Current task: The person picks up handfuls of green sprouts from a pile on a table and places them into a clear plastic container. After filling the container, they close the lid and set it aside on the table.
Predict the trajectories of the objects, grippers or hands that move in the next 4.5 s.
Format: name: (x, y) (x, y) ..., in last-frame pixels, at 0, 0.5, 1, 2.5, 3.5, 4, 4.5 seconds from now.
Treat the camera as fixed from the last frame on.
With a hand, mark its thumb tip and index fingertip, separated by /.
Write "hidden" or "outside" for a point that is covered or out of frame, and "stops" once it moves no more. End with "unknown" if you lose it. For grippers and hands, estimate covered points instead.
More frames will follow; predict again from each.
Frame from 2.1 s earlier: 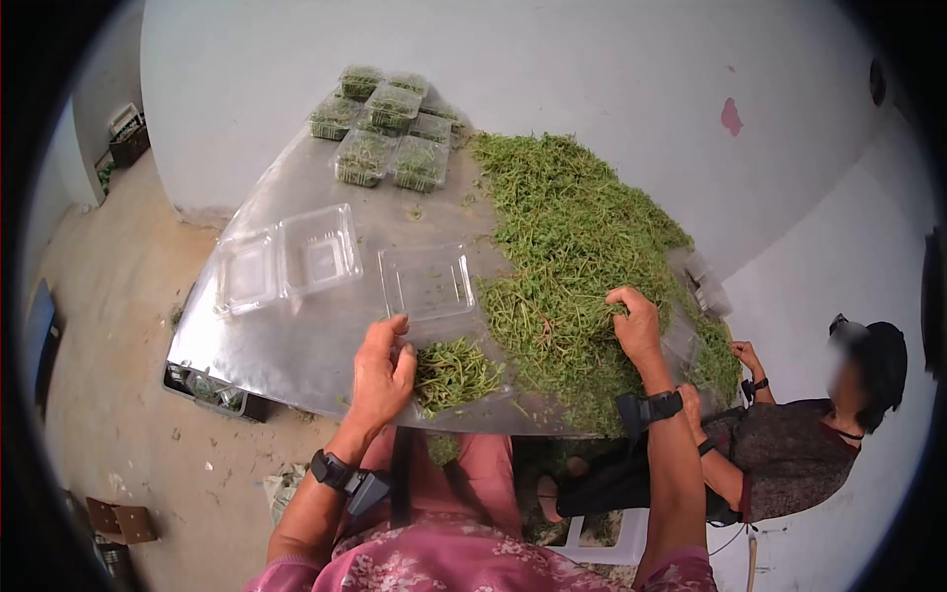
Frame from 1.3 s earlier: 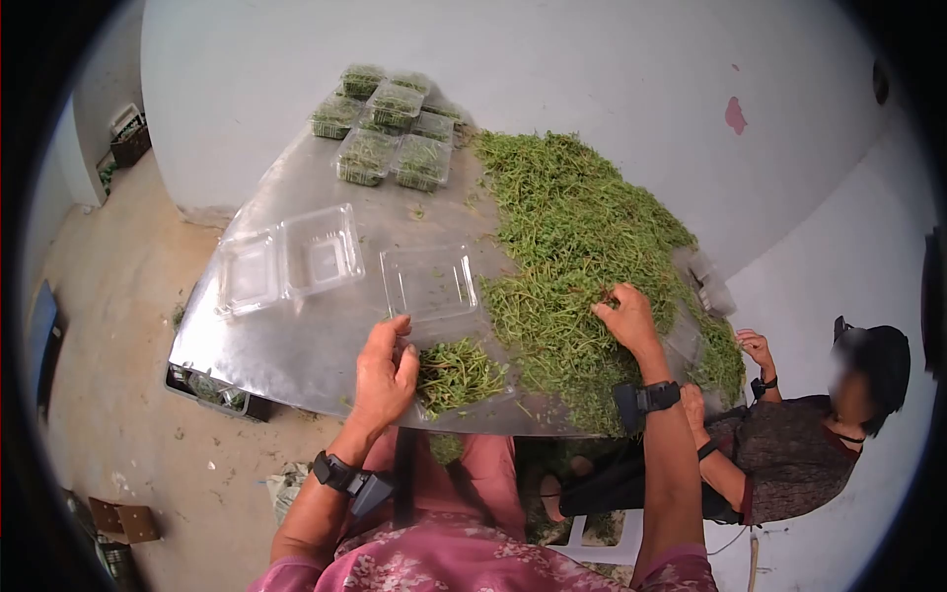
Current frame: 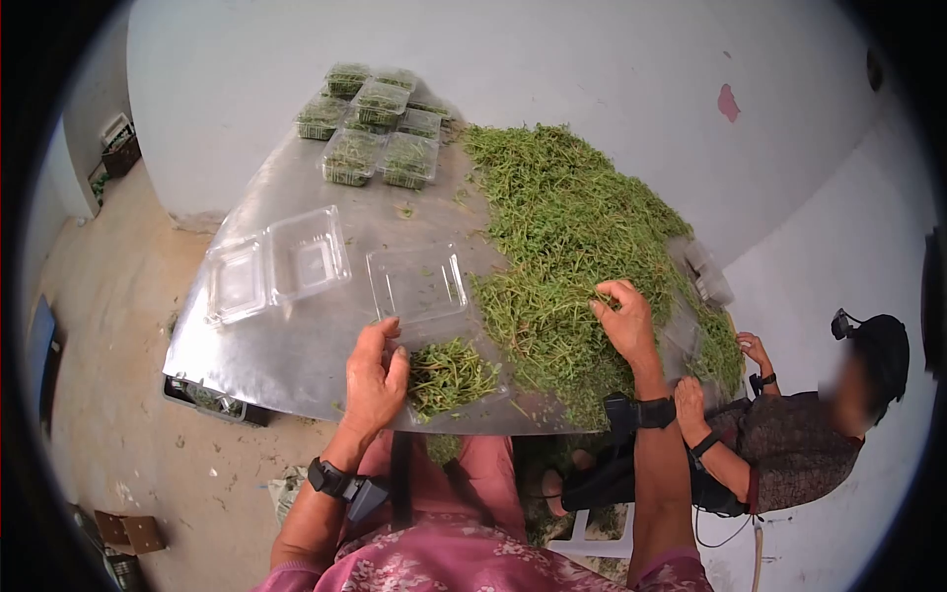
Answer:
handful of green sprouts: (602, 300) (595, 297) (464, 340) (457, 368) hidden hidden hidden
handful of green sprouts: hidden hidden hidden hidden hidden (546, 306) (572, 295)
right hand: (588, 308)/(592, 294) (589, 301)/(594, 286) (486, 349)/(478, 319) (488, 359)/(472, 340) (514, 330)/(545, 307) (539, 313)/(547, 309) (568, 294)/(572, 298)

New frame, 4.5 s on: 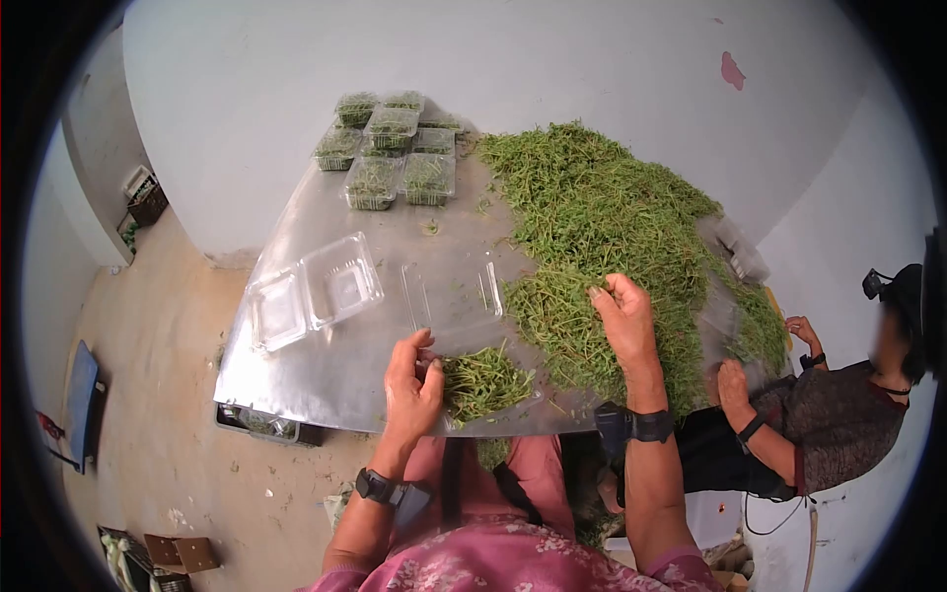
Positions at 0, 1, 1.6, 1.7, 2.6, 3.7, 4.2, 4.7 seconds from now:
clear plastic clamshell container: (469, 343) (462, 341) (462, 341) (462, 341) (468, 341) (462, 355) (465, 362) (475, 365)
handful of green sprouts: (595, 290) (477, 367) (477, 363) (476, 362) hidden hidden hidden hidden
left hand: (433, 364)/(427, 334) (432, 365)/(426, 333) (432, 364)/(427, 335) (432, 363)/(428, 335) (436, 363)/(429, 336) (434, 354)/(406, 327) (443, 356)/(430, 340) (437, 355)/(436, 355)
right hand: (591, 289)/(596, 293) (494, 393)/(498, 375) (504, 363)/(500, 328) (497, 361)/(492, 325) (528, 331)/(519, 318) (489, 382)/(469, 371) (486, 381)/(467, 372) (494, 372)/(475, 363)

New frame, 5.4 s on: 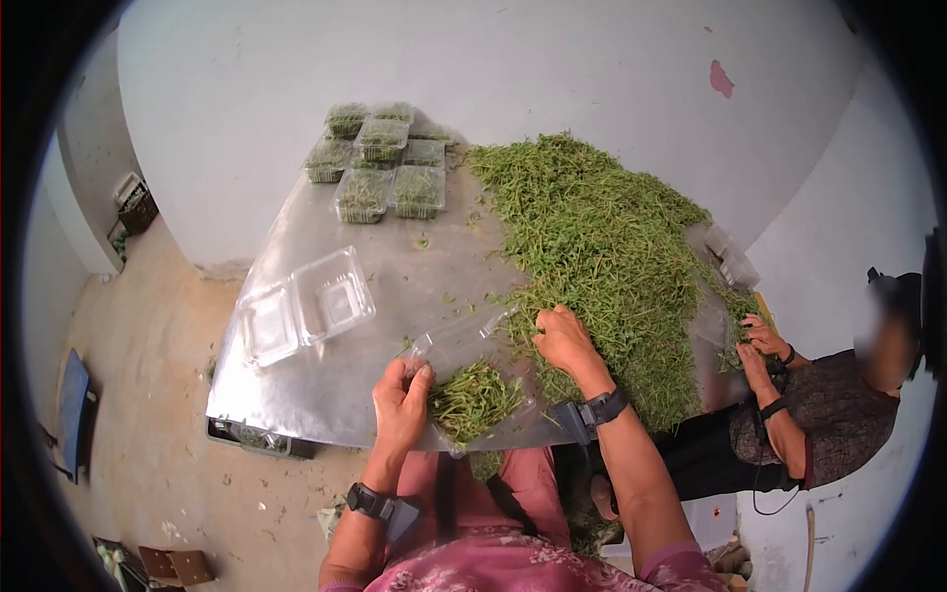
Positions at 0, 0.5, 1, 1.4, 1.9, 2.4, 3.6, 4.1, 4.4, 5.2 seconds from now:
handful of green sprouts: hidden hidden hidden hidden (584, 333) (549, 345) (447, 392) hidden hidden hidden
right hand: (534, 341)/(544, 328) (569, 327)/(573, 314) (571, 339)/(578, 330) (557, 366)/(567, 349) (586, 345)/(588, 326) (566, 352)/(559, 334) (462, 392)/(458, 389) (549, 362)/(542, 344) (611, 338)/(609, 334) (591, 357)/(588, 339)

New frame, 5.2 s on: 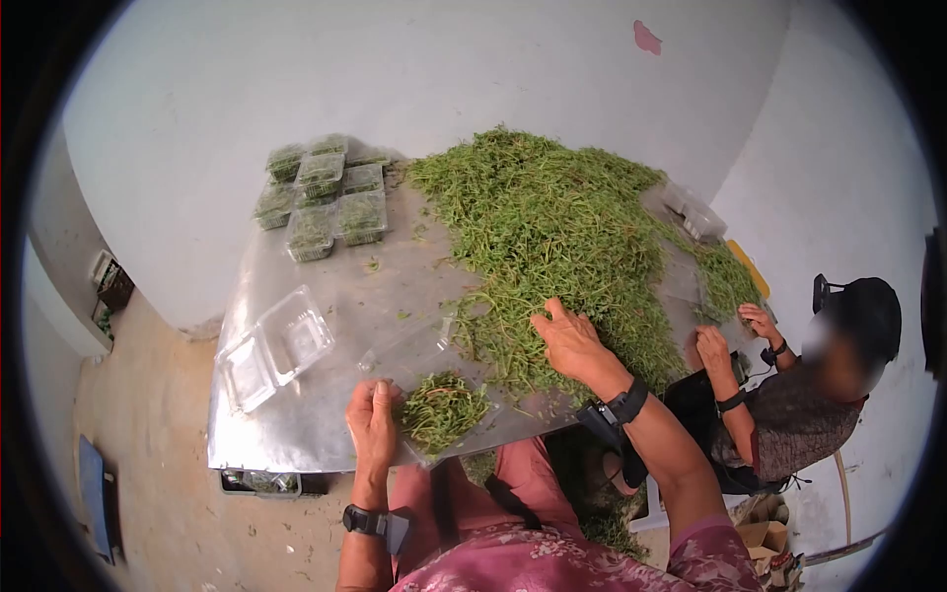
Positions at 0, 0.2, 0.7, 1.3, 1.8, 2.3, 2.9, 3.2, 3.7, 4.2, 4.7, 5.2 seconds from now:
handful of green sprouts: hidden (547, 317) (569, 302) (441, 386) (426, 406) (433, 396) hidden hidden hidden hidden hidden hidden
right hand: (553, 344)/(545, 326) (558, 325)/(552, 316) (573, 308)/(574, 296) (463, 382)/(449, 367) (446, 407)/(427, 389) (449, 392)/(436, 380) (431, 405)/(420, 401) (516, 346)/(496, 339) (520, 362)/(513, 360) (544, 327)/(542, 316) (546, 356)/(539, 338) (555, 311)/(556, 301)

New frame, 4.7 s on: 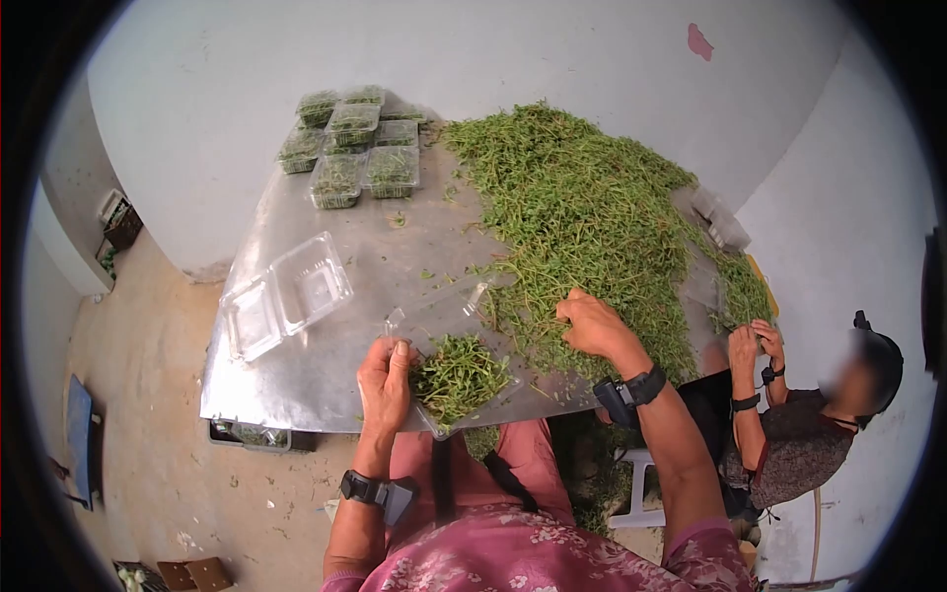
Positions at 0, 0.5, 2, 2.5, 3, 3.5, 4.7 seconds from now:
handful of green sprouts: hidden (592, 279) (562, 311) (564, 294) (445, 370) (461, 364) (438, 378)
right hand: (569, 337)/(564, 318) (588, 291)/(591, 282) (562, 319)/(566, 303) (562, 305)/(565, 289) (471, 381)/(462, 362) (482, 369)/(475, 352) (449, 395)/(445, 370)

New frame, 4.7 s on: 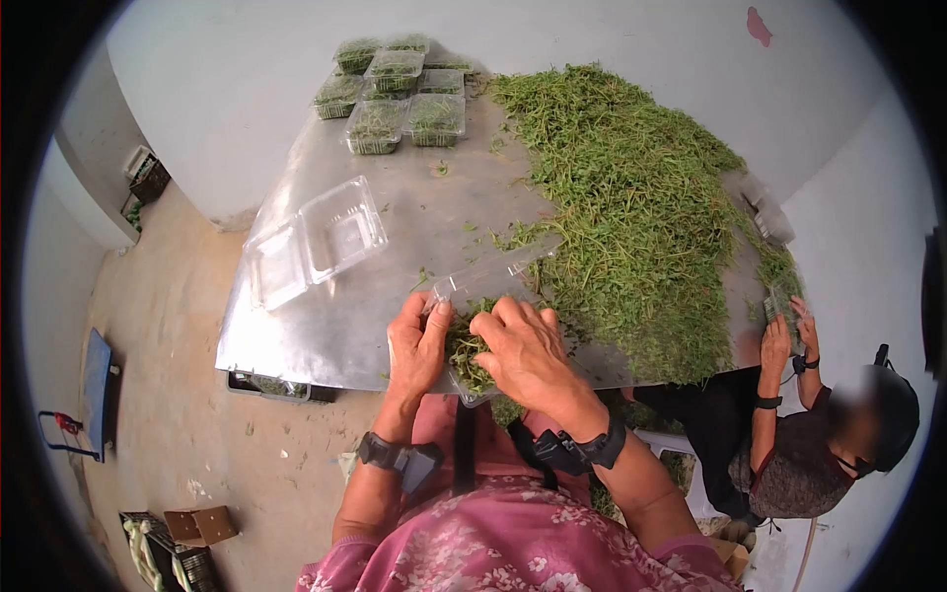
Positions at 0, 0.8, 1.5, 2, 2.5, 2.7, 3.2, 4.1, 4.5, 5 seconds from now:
clear plastic clamshell container: (490, 323) (501, 339) (500, 341) (495, 338) (489, 342) (491, 335) (492, 331) (494, 328) (494, 327) (487, 324)
handful of green sprouts: hidden hidden hidden hidden hidden hidden hidden (536, 257) (574, 237) (589, 263)
left hand: (446, 303)/(445, 304) (473, 337)/(456, 299) (465, 326)/(455, 299) (463, 326)/(458, 301) (457, 321)/(455, 308) (454, 320)/(452, 307) (451, 318)/(449, 307) (450, 317)/(449, 310) (450, 317)/(450, 308) (436, 305)/(447, 304)
right hand: (483, 359)/(482, 332) (570, 320)/(565, 310) (501, 351)/(512, 334) (506, 355)/(513, 320) (486, 360)/(485, 329) (520, 341)/(519, 315) (607, 277)/(593, 262) (531, 276)/(548, 249) (574, 250)/(583, 241) (595, 274)/(589, 253)

